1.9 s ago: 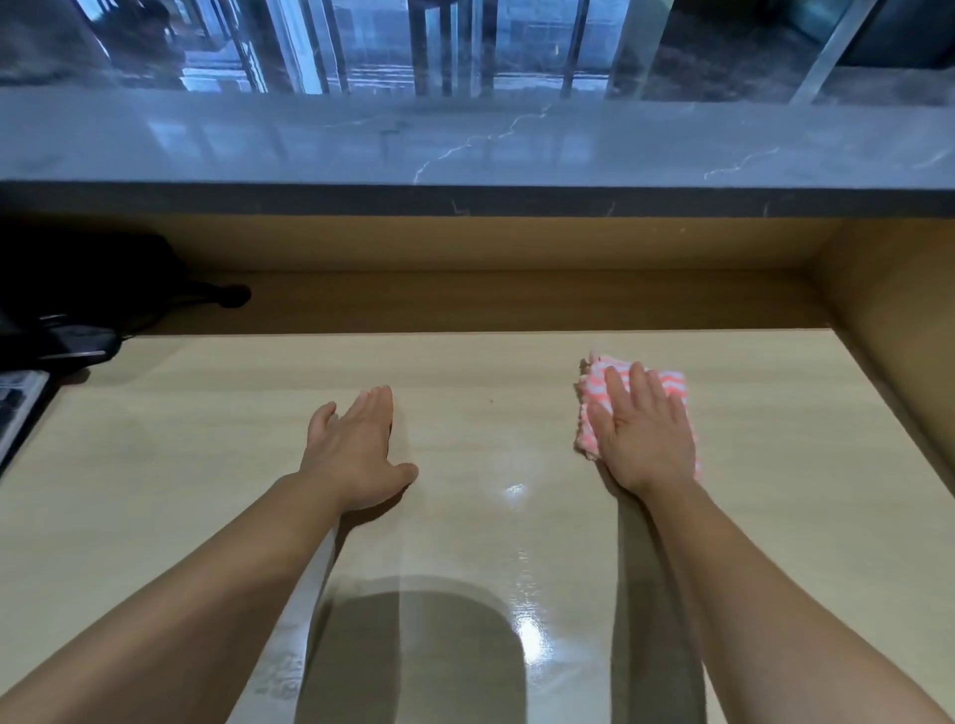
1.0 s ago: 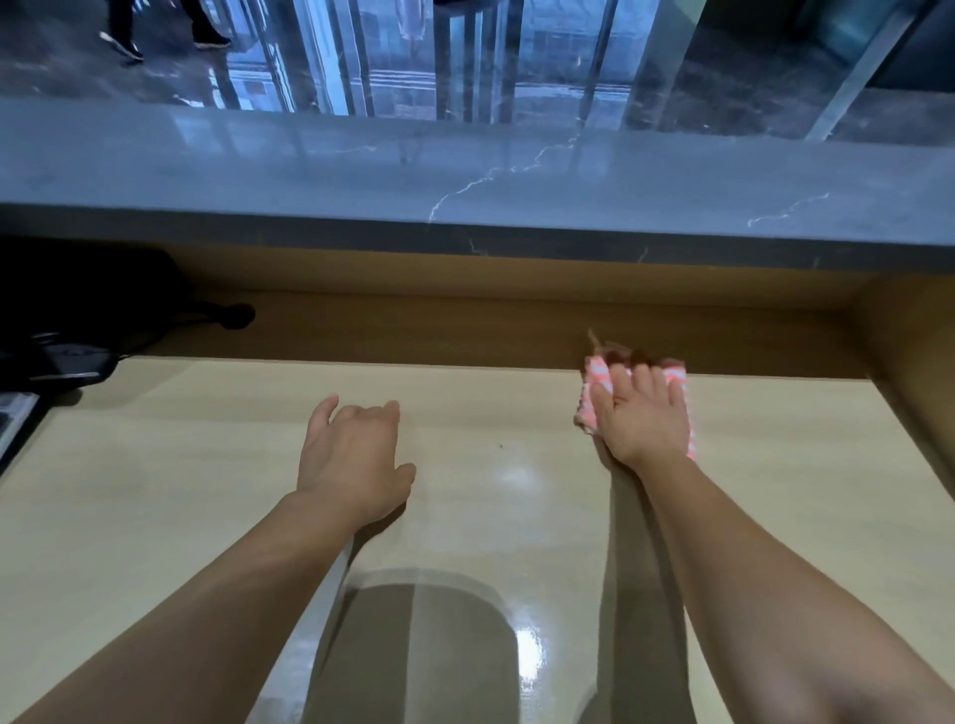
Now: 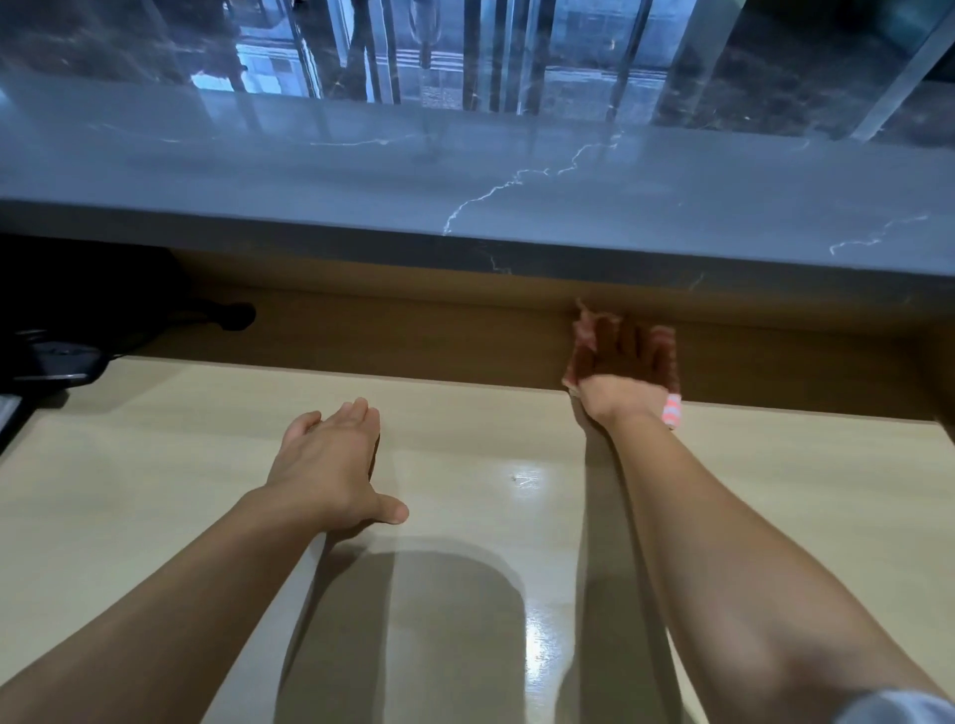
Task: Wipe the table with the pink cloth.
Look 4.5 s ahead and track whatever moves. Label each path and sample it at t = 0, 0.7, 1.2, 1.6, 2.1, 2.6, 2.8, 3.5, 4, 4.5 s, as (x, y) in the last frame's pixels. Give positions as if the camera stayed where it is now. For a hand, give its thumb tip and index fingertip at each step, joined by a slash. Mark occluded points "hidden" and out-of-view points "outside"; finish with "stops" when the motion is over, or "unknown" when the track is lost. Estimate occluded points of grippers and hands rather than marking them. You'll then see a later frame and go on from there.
pink and white striped cloth: (624, 366) (542, 358) (384, 342) (305, 367) (431, 379) (163, 449) (285, 431) (160, 521) (354, 505) (406, 517)
left hand: (416, 496)/(382, 404) (418, 488)/(381, 387) (278, 524)/(253, 410) (263, 539)/(244, 429) (229, 572)/(220, 460) (136, 678)/(152, 561) (146, 678)/(157, 565) outside/(86, 678) outside outside/(74, 667)
right hand: (576, 355)/(604, 319) (499, 347)/(500, 303) (347, 358)/(360, 331) (256, 370)/(273, 371) (380, 370)/(403, 380) (104, 463)/(114, 412) (232, 435)/(246, 386) (78, 546)/(104, 476) (296, 510)/(315, 449) (339, 510)/(370, 452)

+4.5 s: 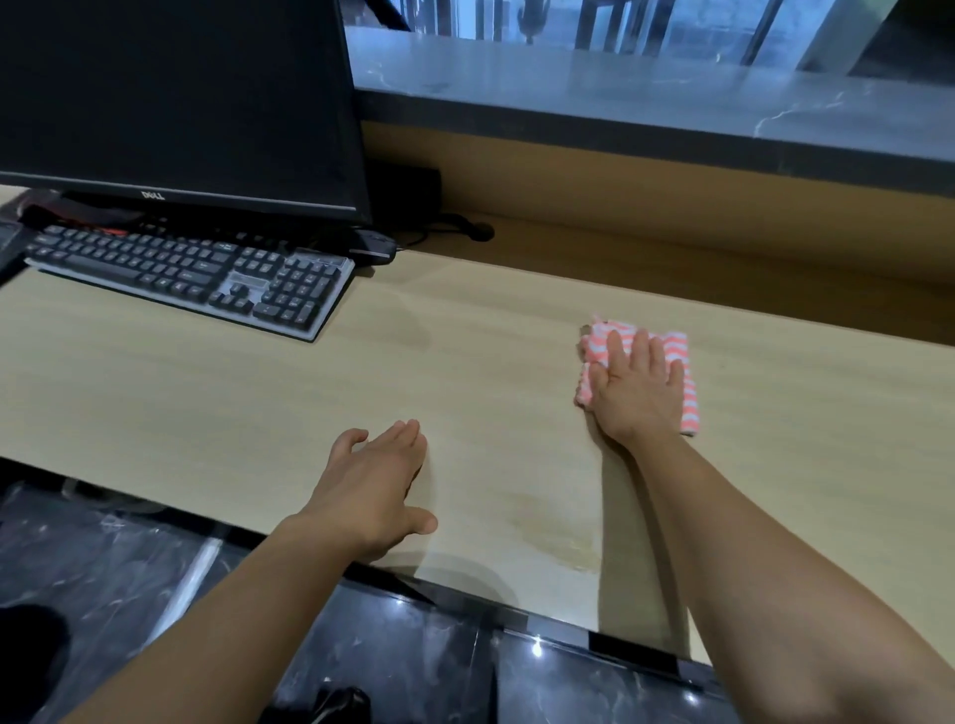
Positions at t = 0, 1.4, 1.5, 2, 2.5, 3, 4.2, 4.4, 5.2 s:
pink and white striped cloth: (639, 376) (449, 495) (398, 507) (631, 564) (615, 553) (714, 552) (598, 487) (661, 441) (773, 43)
left hand: (444, 504)/(427, 423) (332, 527)/(343, 458) (321, 533)/(337, 463) (471, 543)/(490, 478) (479, 520)/(499, 463) (477, 518)/(507, 478) (461, 498)/(484, 455) (480, 433)/(509, 388) (599, 104)/(603, 57)
right hand: (589, 362)/(606, 329) (392, 491)/(419, 436) (346, 506)/(370, 449) (596, 550)/(613, 491) (567, 532)/(595, 478) (674, 531)/(689, 478) (622, 528)/(610, 475) (665, 475)/(657, 390) (769, 58)/outside

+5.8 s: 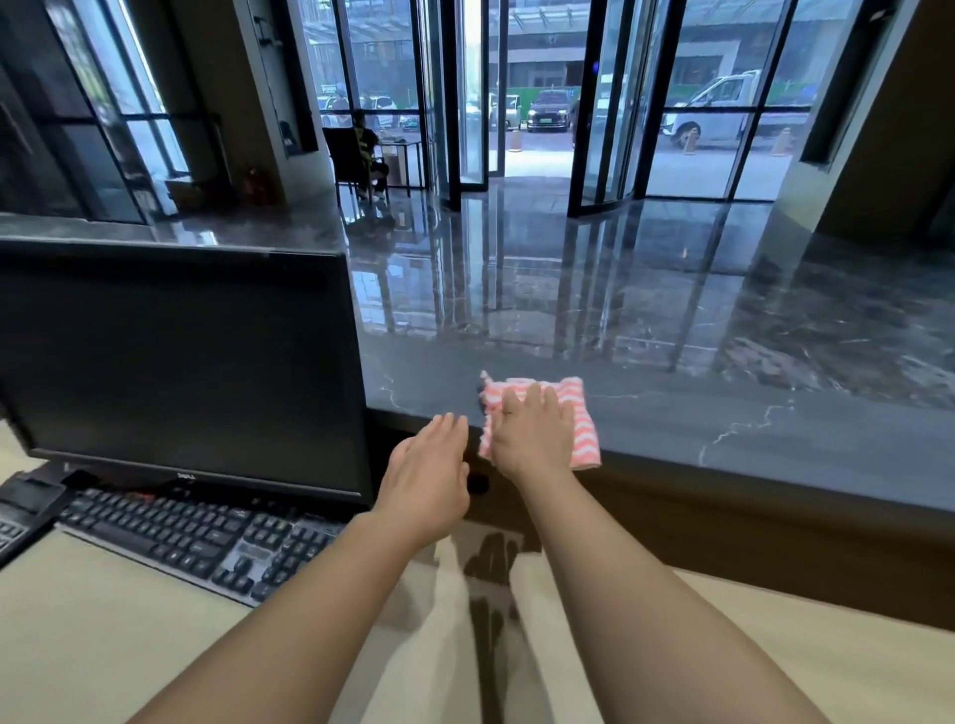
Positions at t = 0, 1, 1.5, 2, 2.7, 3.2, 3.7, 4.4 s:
pink and white striped cloth: (537, 422) (620, 397) (473, 371) (678, 401) (527, 424) (456, 413) (671, 451) (603, 436)
left hand: (462, 454)/(466, 408) (454, 426)/(479, 411) (465, 443)/(484, 422) (509, 436)/(522, 423) (454, 450)/(473, 444) (458, 446)/(471, 424) (674, 478)/(686, 464) (589, 459)/(598, 445)
right hand: (487, 417)/(496, 393) (577, 386)/(582, 365) (444, 379)/(443, 360) (645, 395)/(653, 372) (490, 416)/(500, 381) (457, 426)/(453, 400) (662, 470)/(663, 430) (596, 439)/(593, 428)

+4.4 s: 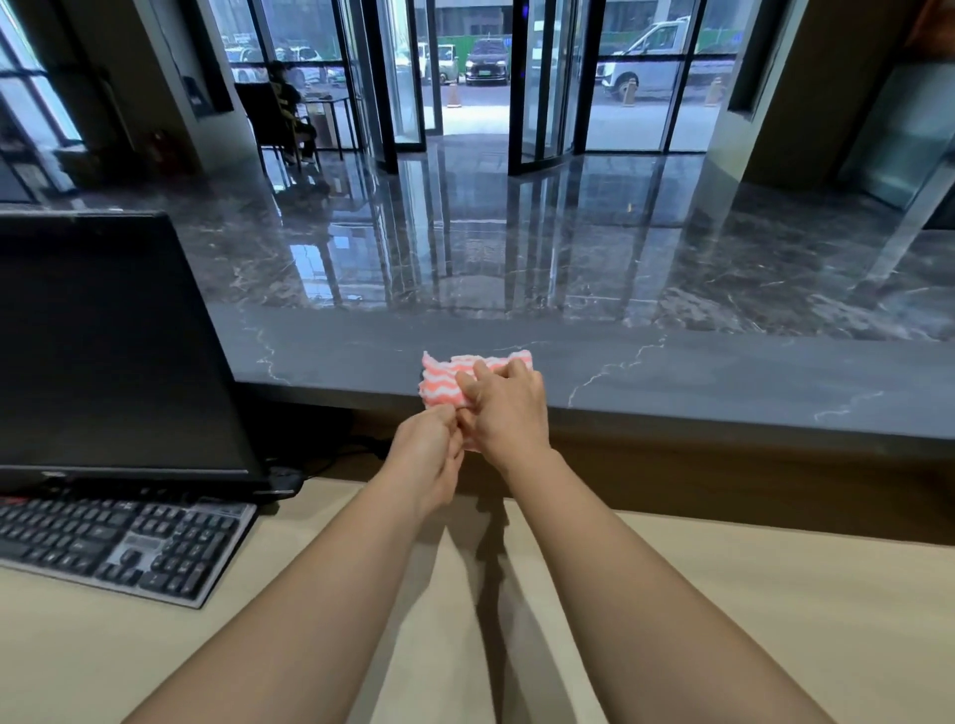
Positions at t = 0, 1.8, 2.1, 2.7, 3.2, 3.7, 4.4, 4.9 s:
pink and white striped cloth: (476, 390) (765, 410) (602, 386) (763, 379) (599, 348) (634, 349) (807, 406) (892, 408)
left hand: (459, 413)/(471, 399) (720, 421)/(756, 435) (585, 403)/(588, 403) (584, 397)/(584, 370) (565, 403)/(589, 363) (573, 395)/(587, 373) (680, 415)/(694, 389) (794, 415)/(804, 403)
right hand: (468, 393)/(468, 383) (728, 390)/(703, 380) (573, 378)/(564, 360) (730, 363)/(731, 341) (565, 336)/(555, 319) (601, 341)/(595, 318) (758, 383)/(756, 355) (852, 388)/(838, 358)

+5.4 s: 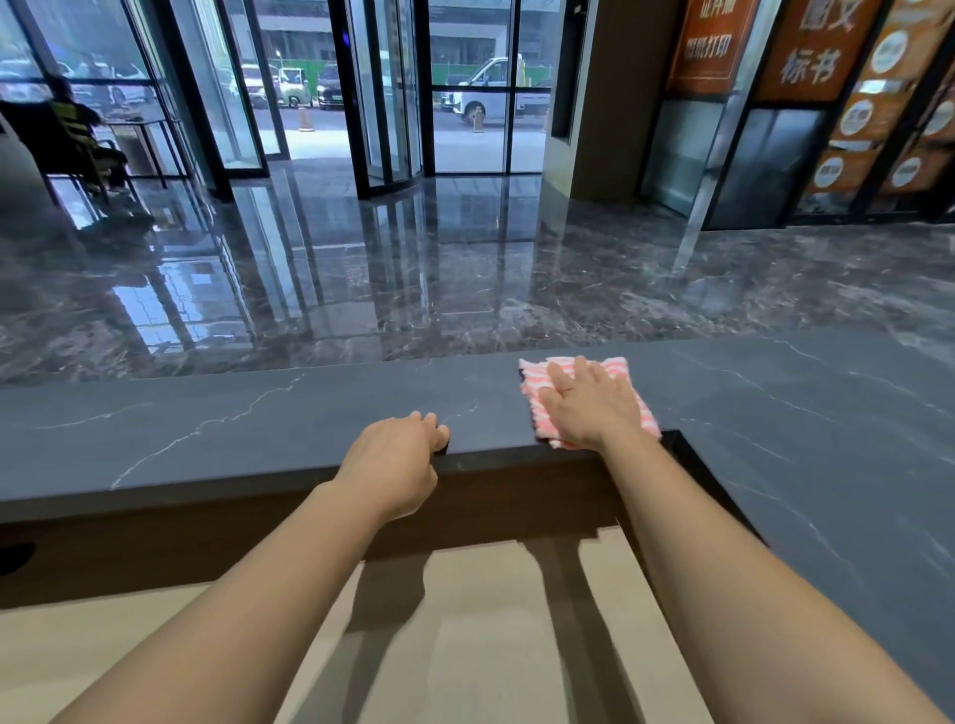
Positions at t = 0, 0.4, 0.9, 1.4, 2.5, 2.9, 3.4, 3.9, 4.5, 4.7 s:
pink and white striped cloth: (588, 400) (494, 386) (597, 386) (554, 434) (377, 444) (551, 431) (437, 434) (703, 399) (646, 389) (685, 371)
left hand: (412, 448)/(443, 419) (404, 450)/(443, 409) (393, 446)/(443, 408) (388, 445)/(446, 410) (295, 458)/(348, 418) (294, 443)/(369, 398) (326, 429)/(393, 378) (515, 423)/(569, 373) (608, 434)/(650, 379) (628, 435)/(668, 381)
right hand: (537, 386)/(542, 359) (470, 376)/(468, 352) (560, 372)/(574, 351) (535, 419)/(601, 407) (354, 450)/(425, 440) (509, 433)/(595, 420) (398, 416)/(418, 386) (677, 387)/(676, 382) (615, 378)/(600, 353) (657, 359)/(645, 344)

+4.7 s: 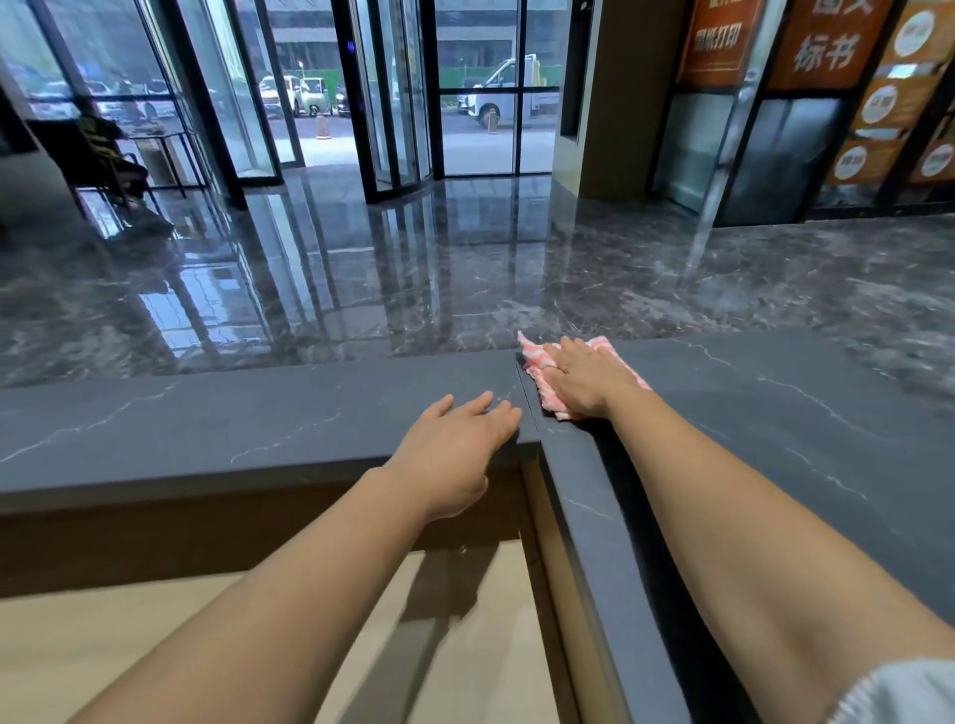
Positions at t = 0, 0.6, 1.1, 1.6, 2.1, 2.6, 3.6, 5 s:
pink and white striped cloth: (583, 376) (621, 468) (634, 518) (644, 415) (753, 361) (749, 387) (864, 410) (882, 495)
left hand: (470, 446)/(523, 389) (487, 498)/(540, 430) (498, 558)/(545, 473) (623, 476)/(640, 420) (679, 463)/(648, 459) (692, 486)/(650, 423) (691, 489)/(643, 424) (829, 641)/(718, 554)
right hand: (550, 364)/(547, 348) (566, 458)/(542, 411) (573, 505)/(558, 452) (607, 408)/(585, 385) (730, 352)/(710, 332) (717, 374)/(699, 350) (830, 397)/(808, 368) (838, 486)/(811, 432)

